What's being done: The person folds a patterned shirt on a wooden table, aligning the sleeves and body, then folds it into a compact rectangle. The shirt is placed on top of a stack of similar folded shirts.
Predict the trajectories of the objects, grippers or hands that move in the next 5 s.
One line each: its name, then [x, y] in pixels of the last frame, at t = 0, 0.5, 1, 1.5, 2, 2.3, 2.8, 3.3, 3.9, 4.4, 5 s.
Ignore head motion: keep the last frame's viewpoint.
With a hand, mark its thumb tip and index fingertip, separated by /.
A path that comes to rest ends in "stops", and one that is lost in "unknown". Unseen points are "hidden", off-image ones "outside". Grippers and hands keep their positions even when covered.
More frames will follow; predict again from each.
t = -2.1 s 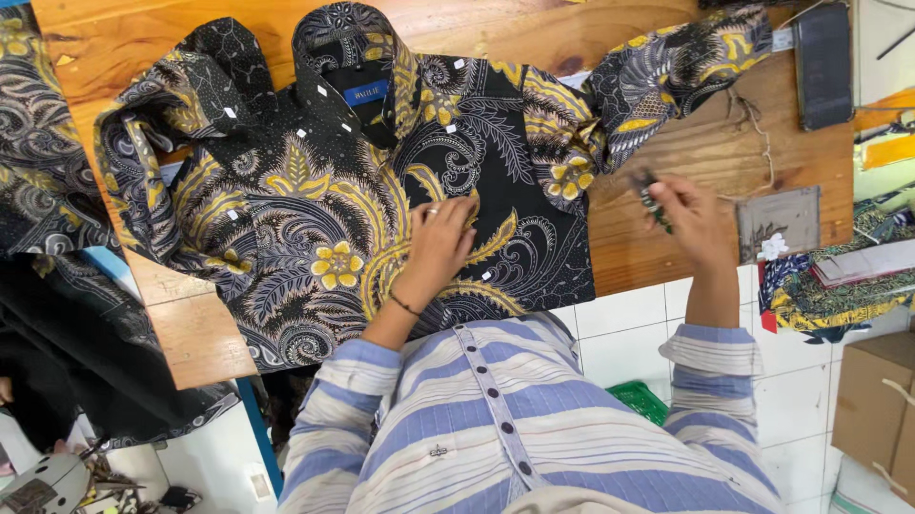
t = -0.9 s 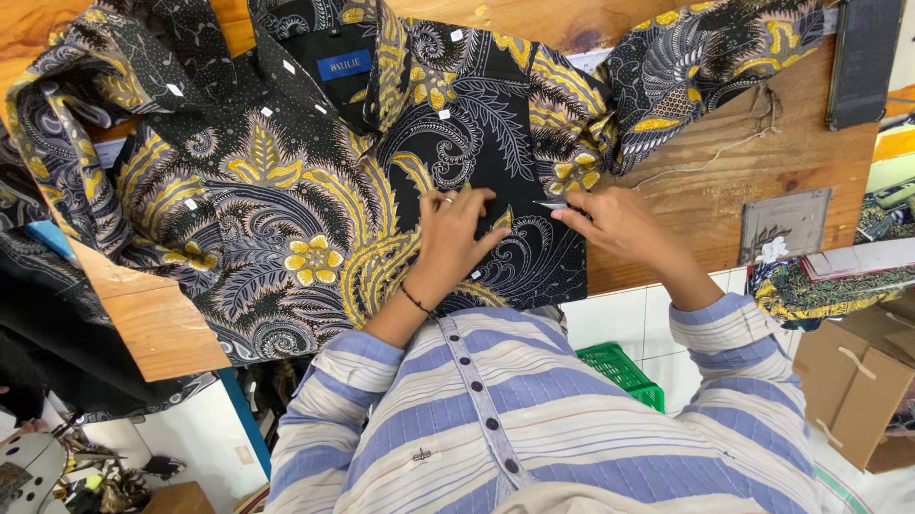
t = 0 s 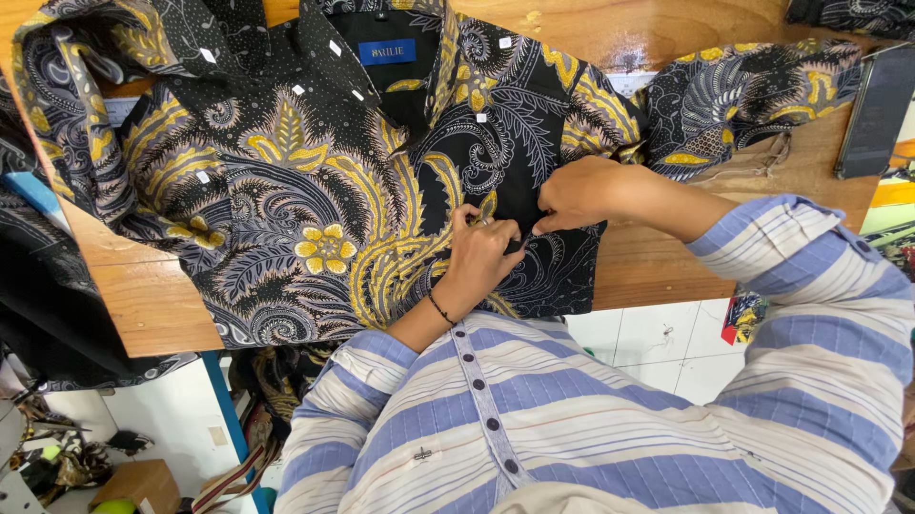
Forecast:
black and yellow batik shirt: [393, 186] [389, 188] [388, 178] [384, 172] [382, 176] [382, 180] [384, 177] [387, 177] [381, 187] [381, 187] [372, 202]
red and green thread snips on a string: [538, 231] [552, 203] [471, 245] [457, 233] [458, 239] [457, 238] [458, 241] [659, 207] [660, 259] stops
left hand: [523, 250]/[514, 244] [481, 261]/[473, 245] [451, 232]/[435, 222] [446, 222]/[434, 213] [447, 225]/[434, 218] [446, 224]/[435, 216] [446, 221]/[434, 214] [447, 219]/[439, 212] [454, 244]/[409, 188] [444, 230]/[424, 186] [437, 226]/[411, 181]
right hand: [539, 235]/[564, 217] [544, 222]/[567, 205] [468, 249]/[493, 249] [460, 234]/[483, 234] [460, 236]/[483, 240] [462, 230]/[482, 250] [462, 227]/[486, 252] [639, 207]/[664, 214] [454, 196]/[461, 189] [881, 136]/outside outside

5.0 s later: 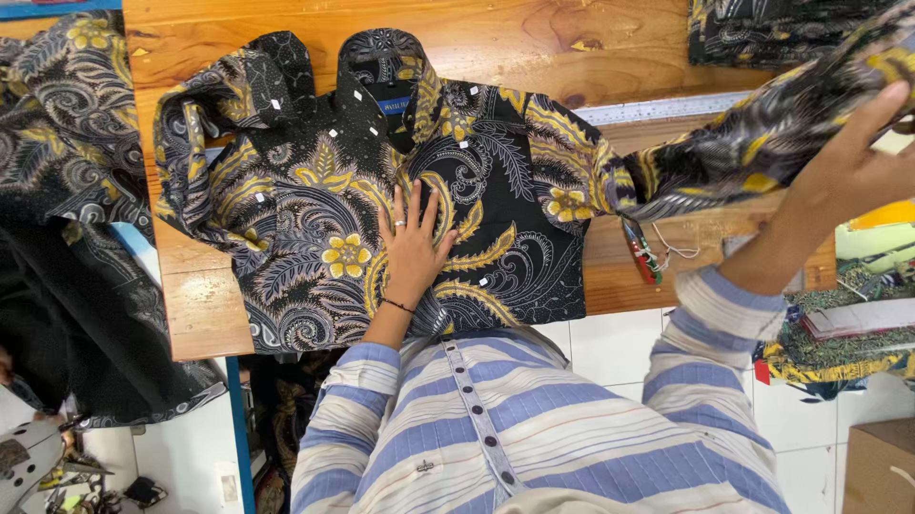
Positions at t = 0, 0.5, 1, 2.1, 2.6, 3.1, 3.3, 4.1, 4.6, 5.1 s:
black and yellow batik shirt: [400, 207] [407, 209] [417, 216] [408, 221] [410, 226] [391, 207] [397, 206] [408, 198] stops
left hand: [453, 231]/[434, 190] [377, 183]/[377, 169] [383, 113]/[378, 90] [441, 217]/[422, 163] [478, 239]/[462, 213] [277, 244]/[277, 253] [233, 306]/[242, 293] [297, 280]/[308, 288] [349, 288]/[311, 257] [349, 296]/[349, 266]
right hand: [873, 100]/[880, 90] [458, 203]/[455, 186] [401, 153]/[402, 145] [465, 120]/[447, 83] [559, 204]/[566, 168] [510, 116]/[517, 113] [506, 123]/[508, 109] [486, 164]/[488, 138] [482, 164]/[483, 137] [489, 162]/[491, 136]

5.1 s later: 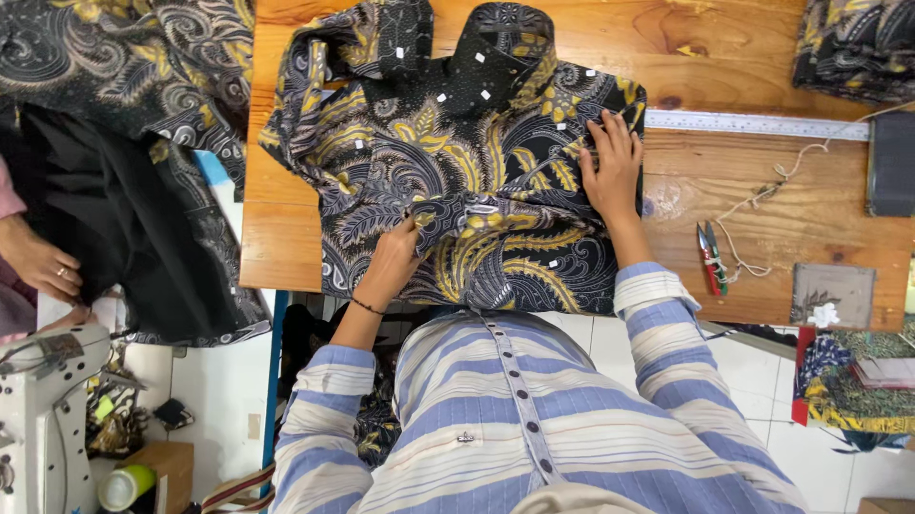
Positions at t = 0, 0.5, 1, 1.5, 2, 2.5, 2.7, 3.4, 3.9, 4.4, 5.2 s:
black and yellow batik shirt: [475, 174] [473, 171] [470, 178] [461, 181] [465, 170] [476, 174] [479, 176] [476, 184] [471, 178] [466, 182] [459, 185]
left hand: [418, 255]/[426, 224] [308, 259]/[310, 254] [363, 240]/[365, 220] [294, 260]/[306, 255] [306, 272]/[306, 273] [331, 289]/[340, 257] [281, 254]/[292, 245] [338, 305]/[338, 282] [325, 286]/[314, 288] [327, 285]/[323, 298] [338, 292]/[328, 302]
right hand: [583, 149]/[591, 123] [583, 148]/[589, 122] [576, 143]/[581, 118] [572, 143]/[578, 116] [585, 140]/[592, 112] [615, 250]/[620, 227] [621, 240]/[621, 231] [639, 101]/[633, 83] [557, 195]/[591, 154] [370, 284]/[340, 235] [341, 258]/[343, 255]

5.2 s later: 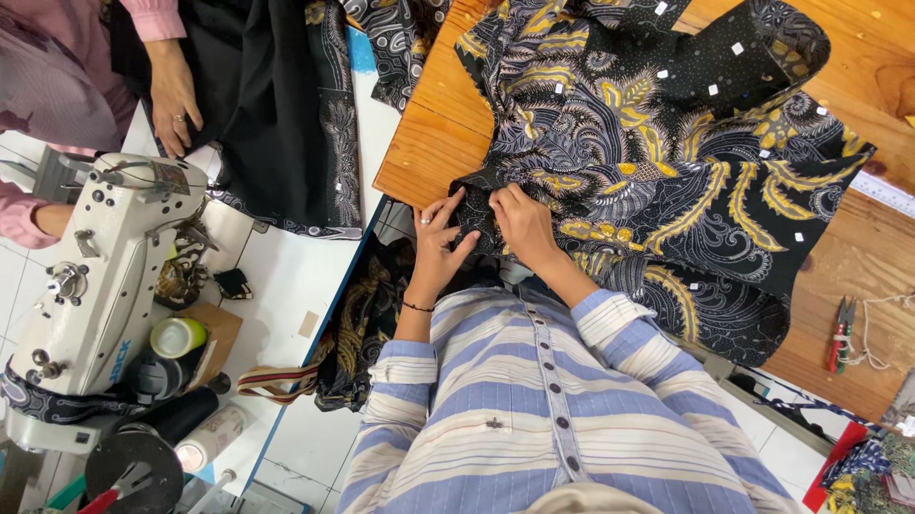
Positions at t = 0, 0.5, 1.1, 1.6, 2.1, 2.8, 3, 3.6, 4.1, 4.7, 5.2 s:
black and yellow batik shirt: [658, 178] [674, 179] [672, 175] [666, 171] [673, 176] [666, 174] [667, 178] [673, 188] [673, 182] [682, 179] [684, 188]
left hand: [481, 238]/[464, 243] [506, 257]/[487, 236] [483, 234]/[502, 234] [489, 222]/[472, 236] [489, 228]/[472, 236] [488, 228]/[472, 216] [489, 224]/[478, 204] [477, 211]/[467, 228] [489, 215]/[487, 215] [494, 218]/[480, 202] [496, 221]/[480, 194]
right hand: [495, 206]/[497, 204] [912, 377]/outside [758, 221]/[796, 204] [758, 209]/[800, 187] [494, 209]/[491, 198] [886, 306]/[911, 308] [872, 351]/[908, 351] [497, 248]/[491, 187] [722, 199]/[748, 169] [781, 222]/[820, 199] [585, 217]/[591, 204]

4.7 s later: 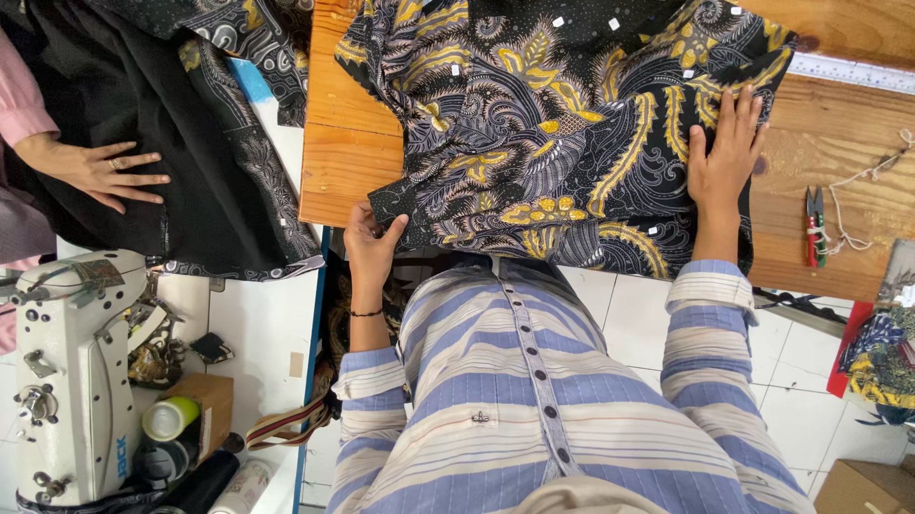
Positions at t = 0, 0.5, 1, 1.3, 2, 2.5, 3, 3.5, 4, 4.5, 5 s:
black and yellow batik shirt: [579, 117] [576, 129] [565, 135] [574, 134] [574, 133] [581, 129] [580, 145] [557, 155] [556, 160] [587, 166] [573, 149]
left hand: [406, 216]/[387, 204] [407, 219]/[383, 197] [404, 217]/[382, 195] [410, 216]/[386, 196] [287, 246]/[295, 229] [367, 219]/[377, 208] [418, 78]/[387, 23] outside outside [523, 186]/[543, 199] [416, 29]/[422, 16]
right hand: [697, 127]/[729, 91] [488, 189]/[489, 174] [683, 150]/[687, 153] [826, 247]/[874, 237] [505, 138]/[472, 142] [501, 134]/[473, 140] [568, 217]/[600, 168] [559, 186]/[595, 139] [562, 177]/[595, 133] [573, 220]/[594, 194] [690, 298]/[693, 258]

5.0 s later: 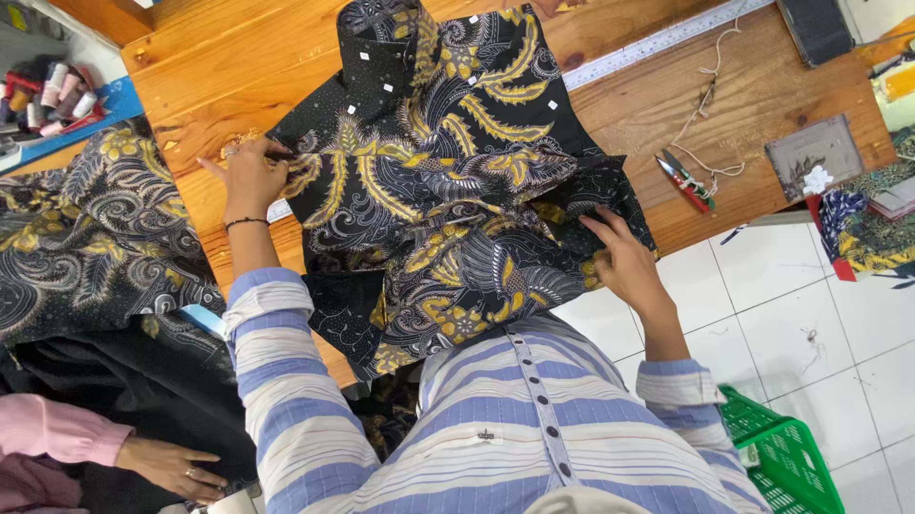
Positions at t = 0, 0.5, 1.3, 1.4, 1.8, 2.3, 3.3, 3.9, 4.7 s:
left hand: [285, 169]/[285, 158] [376, 252]/[341, 192] [551, 252]/[544, 201] [550, 241]/[553, 197] [563, 251]/[599, 234] [595, 295]/[606, 253] [506, 231]/[520, 227] [507, 233]/[522, 233] [503, 235]/[515, 239]
right hand: [607, 260]/[588, 227] [634, 245]/[636, 236] [612, 262]/[622, 264] [614, 258]/[629, 262] [613, 252]/[606, 234] [630, 253]/[615, 247] [652, 252]/[647, 234] [550, 228]/[556, 225] [526, 232]/[521, 223]

